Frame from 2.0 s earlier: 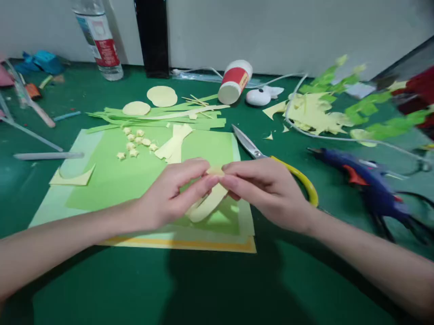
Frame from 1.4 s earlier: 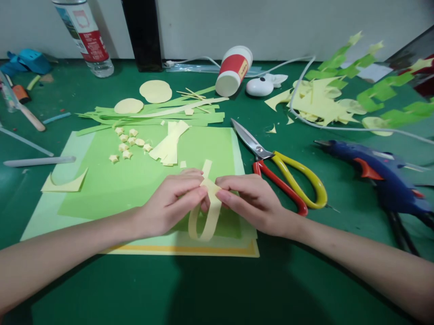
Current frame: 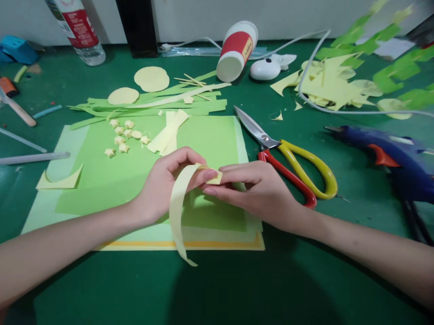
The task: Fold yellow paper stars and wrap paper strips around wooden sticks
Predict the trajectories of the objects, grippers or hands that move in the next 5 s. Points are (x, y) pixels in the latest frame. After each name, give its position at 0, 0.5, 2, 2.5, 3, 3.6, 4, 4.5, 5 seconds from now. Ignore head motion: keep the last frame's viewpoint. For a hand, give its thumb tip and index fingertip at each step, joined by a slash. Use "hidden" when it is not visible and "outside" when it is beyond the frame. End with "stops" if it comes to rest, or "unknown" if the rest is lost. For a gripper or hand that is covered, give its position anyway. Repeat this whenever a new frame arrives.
yellow paper strip with folded end: (182, 181) (181, 182) (164, 186) (162, 184) (213, 321) (211, 218) (241, 201) (247, 205) (250, 214)
left hand: (221, 176)/(208, 176) (221, 178)/(210, 177) (218, 177)/(212, 179) (215, 175)/(210, 178) (242, 258)/(246, 275) (210, 170)/(235, 177) (236, 201)/(242, 206) (237, 208)/(236, 218) (236, 205)/(237, 221)
right hand: (203, 193)/(214, 205) (206, 187)/(229, 206) unknown

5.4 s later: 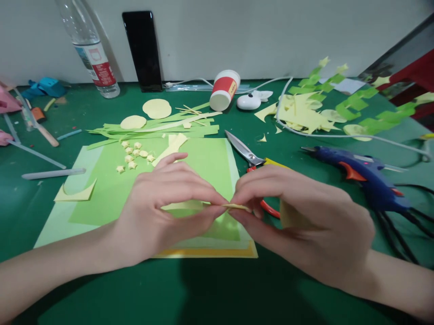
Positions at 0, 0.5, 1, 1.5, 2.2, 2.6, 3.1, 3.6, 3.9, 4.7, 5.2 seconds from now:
yellow paper strip with folded end: (232, 207) (234, 208) (234, 223) (218, 234) (211, 213) (225, 230) (239, 208) (250, 193) (253, 190) (254, 182) (253, 176)
left hand: (222, 210)/(225, 218) (223, 213)/(225, 219) (223, 220)/(223, 226) (225, 222)/(222, 229) (216, 190)/(229, 199) (225, 209)/(227, 197) (220, 197)/(215, 197) (222, 197)/(218, 194) (220, 195)/(212, 192) (214, 191)/(212, 189) (215, 191)/(210, 192)
right hand: (234, 208)/(238, 215) (238, 208)/(247, 219) (239, 212)/(249, 233) (239, 209)/(272, 227) (234, 197)/(248, 219) (233, 200)/(242, 220) (226, 214)/(228, 217) (225, 194)/(228, 203) (223, 191)/(229, 197) (223, 190)/(226, 201) (231, 196)/(228, 201)

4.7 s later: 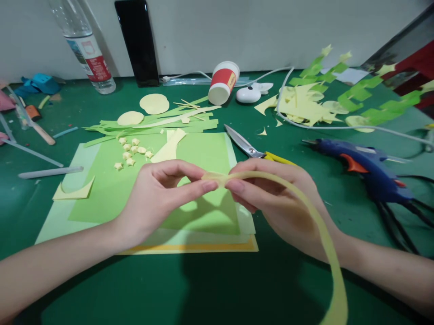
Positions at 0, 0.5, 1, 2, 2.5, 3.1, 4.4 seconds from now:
yellow paper strip with folded end: (254, 175) (252, 169) (217, 176) (208, 177) (207, 177) (202, 176) (219, 178)
left hand: (213, 185)/(211, 183) (214, 186)/(208, 186) (217, 194)/(218, 194) (216, 189)/(222, 187) (216, 190)/(220, 190) (219, 192)/(224, 189) (227, 212)/(225, 206)
right hand: (222, 184)/(225, 195) (231, 190)/(227, 195) (225, 191)/(224, 197) (227, 203)/(223, 198) (232, 190)/(228, 216) (226, 202)/(230, 209) (226, 202)/(237, 238)

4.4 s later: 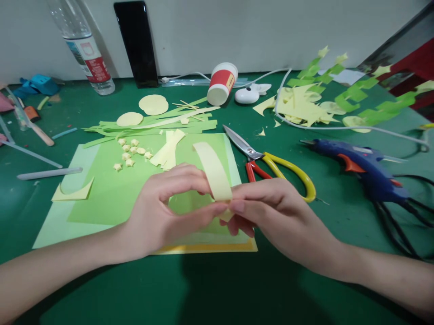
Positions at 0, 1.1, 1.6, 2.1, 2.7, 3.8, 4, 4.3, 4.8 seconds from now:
yellow paper strip with folded end: (218, 179) (222, 175) (230, 178) (231, 183) (231, 175) (253, 239) (225, 225) (212, 161) (198, 172)
left hand: (226, 212)/(224, 206) (212, 197)/(213, 201) (223, 198)/(219, 216) (220, 204)/(218, 229) (217, 195)/(216, 220) (206, 191)/(209, 220) (202, 181)/(204, 204) (214, 192)/(218, 200) (215, 186)/(217, 185)
right hand: (225, 202)/(236, 238) (219, 202)/(225, 203) (223, 195)/(235, 200) (220, 201)/(231, 208) (215, 194)/(223, 204) (224, 199)/(210, 198) (228, 193)/(221, 204) (223, 195)/(231, 210) (227, 185)/(226, 194)

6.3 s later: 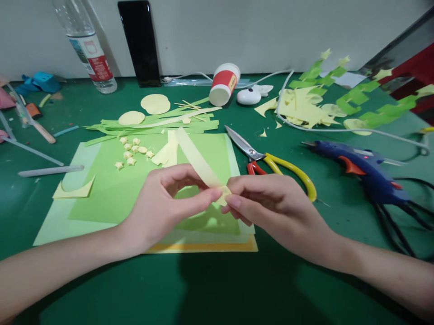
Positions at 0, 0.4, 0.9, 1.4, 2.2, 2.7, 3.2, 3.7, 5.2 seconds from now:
yellow paper strip with folded end: (205, 172) (230, 152) (266, 214) (244, 176) (253, 165) (243, 169) (252, 175) (252, 180) (239, 173)
left hand: (222, 194)/(222, 193) (217, 193)/(232, 184) (219, 203)/(246, 204) (217, 191)/(227, 179) (214, 195)/(233, 178) (220, 196)/(225, 182) (219, 195)/(224, 185) (224, 196)/(226, 191) (224, 201)/(220, 221)
right hand: (224, 199)/(234, 222) (230, 189)/(252, 215) (226, 205)/(256, 231) (230, 196)/(225, 216) (237, 184)/(236, 211) (232, 190)/(236, 214) (228, 195)/(233, 217) (231, 198)/(239, 222) (228, 195)/(230, 220)

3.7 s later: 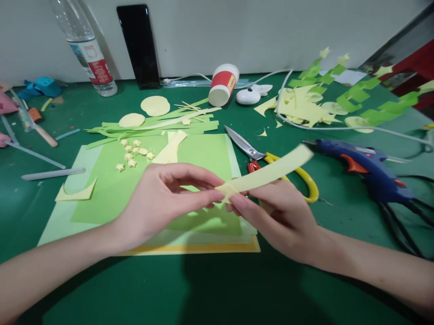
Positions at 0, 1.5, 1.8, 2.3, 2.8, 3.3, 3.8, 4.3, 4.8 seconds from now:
yellow paper strip with folded end: (252, 181) (239, 174) (246, 185) (249, 188) (213, 202) (210, 166) (222, 216) (252, 211) (240, 175)
left hand: (225, 197)/(226, 192) (225, 202)/(221, 222) (225, 206)/(223, 230) (212, 188)/(208, 215) (205, 175)/(209, 203) (216, 188)/(219, 194) (218, 194)/(232, 193) (218, 194)/(232, 195) (220, 192)/(225, 188)
right hand: (231, 199)/(240, 222) (228, 196)/(231, 220) (227, 201)/(223, 228) (222, 194)/(216, 198) (226, 188)/(220, 194) (217, 191)/(220, 198) (223, 202)/(234, 231) (221, 191)/(240, 225) (228, 188)/(233, 208)

